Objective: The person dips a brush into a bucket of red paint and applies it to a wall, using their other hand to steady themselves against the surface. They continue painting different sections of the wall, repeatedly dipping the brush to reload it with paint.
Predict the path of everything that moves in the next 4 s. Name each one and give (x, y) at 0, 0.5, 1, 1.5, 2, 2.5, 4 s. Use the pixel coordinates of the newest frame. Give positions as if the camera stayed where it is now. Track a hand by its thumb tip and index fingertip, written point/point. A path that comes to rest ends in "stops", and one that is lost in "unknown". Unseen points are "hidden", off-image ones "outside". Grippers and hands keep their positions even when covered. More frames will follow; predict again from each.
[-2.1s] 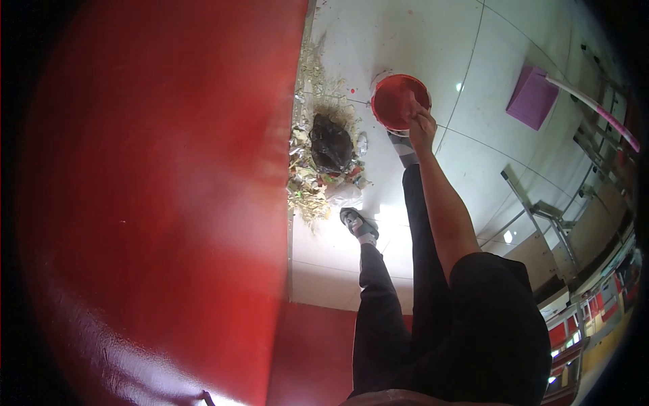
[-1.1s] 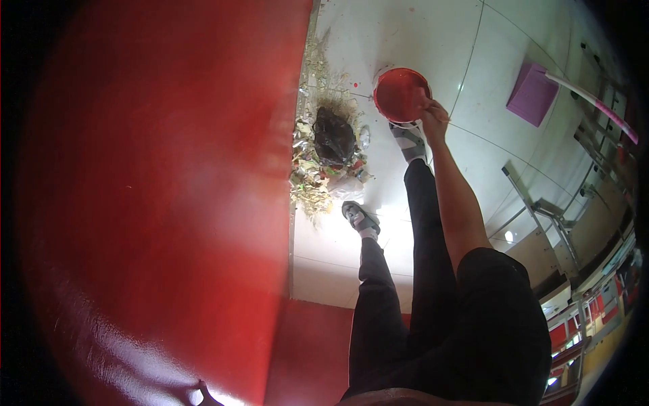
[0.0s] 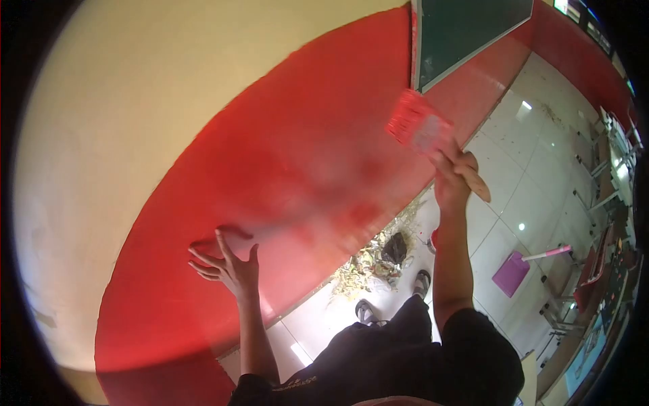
wide paintbrush with wooden handle: (431, 135) (329, 172) (356, 137) (361, 139) (362, 114) (370, 97) (300, 123)
left hand: (253, 246)/(215, 229) (246, 238)/(181, 229) (264, 224)/(190, 228) (261, 222)/(191, 229) stops
right hand: (437, 156)/(445, 160) (351, 196)/(358, 193) (378, 165)/(384, 161) (380, 162)/(389, 161) (379, 141)/(387, 138) (389, 125)/(395, 124) (325, 160)/(336, 156)

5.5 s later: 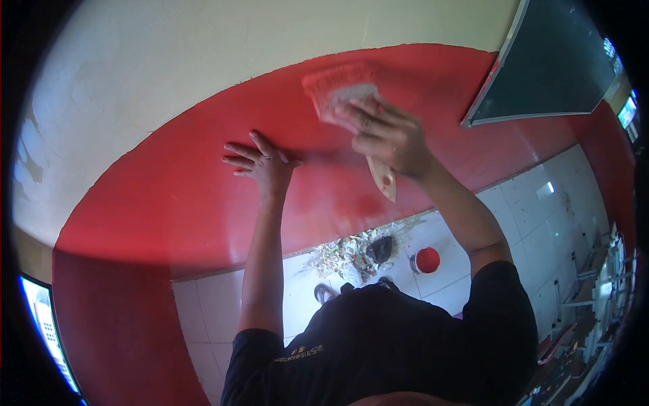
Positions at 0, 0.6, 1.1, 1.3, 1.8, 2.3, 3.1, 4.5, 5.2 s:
wide paintbrush with wooden handle: (351, 105) (342, 122) (378, 176) (419, 127) (425, 153) (422, 157) (414, 140) (438, 119) (369, 137)
right hand: (359, 145)/(364, 142) (347, 153)/(355, 151) (383, 188)/(380, 187) (421, 148)/(424, 146) (432, 172)/(432, 167) (424, 174)/(427, 173) (424, 165)/(427, 164) (433, 149)/(438, 149) (372, 167)/(375, 164)

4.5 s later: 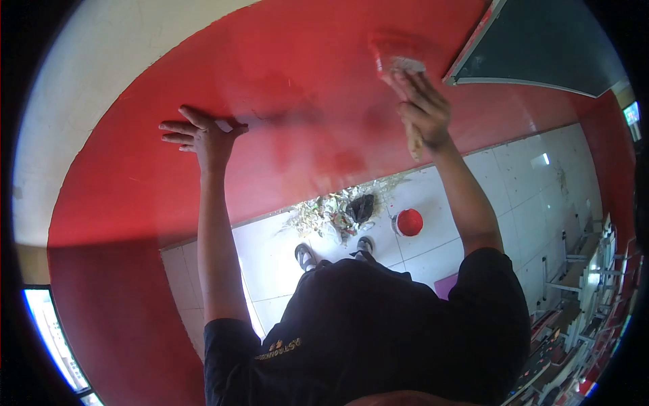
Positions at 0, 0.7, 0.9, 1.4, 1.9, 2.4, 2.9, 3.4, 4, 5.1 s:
wide paintbrush with wooden handle: (404, 72) (309, 97) (317, 150) (311, 132) (319, 83) (361, 47) (382, 74) (366, 136) (344, 145) (305, 144)
right hand: (395, 109)/(403, 110) (313, 133)/(317, 129) (318, 166)/(318, 164) (310, 150)/(316, 152) (318, 115)/(325, 117) (352, 88)/(362, 88) (383, 112)/(391, 109) (370, 154)/(371, 153) (344, 160)/(344, 159) (302, 164)/(308, 164)

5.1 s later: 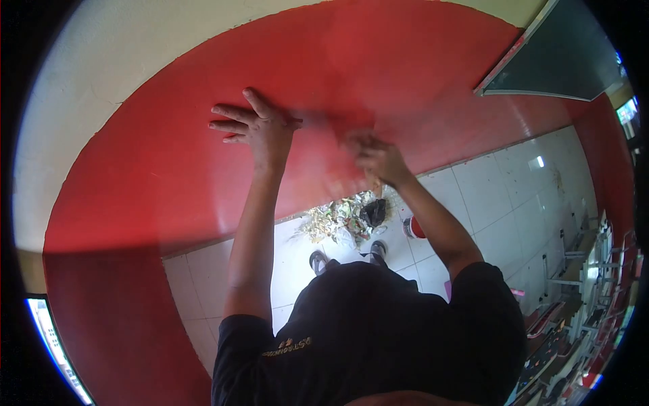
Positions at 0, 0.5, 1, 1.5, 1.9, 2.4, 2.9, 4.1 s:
wide paintbrush with wooden handle: (362, 143) (361, 109) (363, 88) (327, 128) (323, 151) (324, 87) (315, 109) (323, 113)
left hand: (299, 120)/(242, 87) (296, 121)/(244, 88) (278, 143)/(249, 105) (266, 150)/(243, 116) stops
right hand: (359, 163)/(365, 163) (360, 136)/(367, 139) (356, 123)/(368, 124) (334, 152)/(341, 151) (323, 168)/(330, 168) (328, 118)/(336, 126) (325, 131)/(333, 133) (327, 144)/(339, 140)

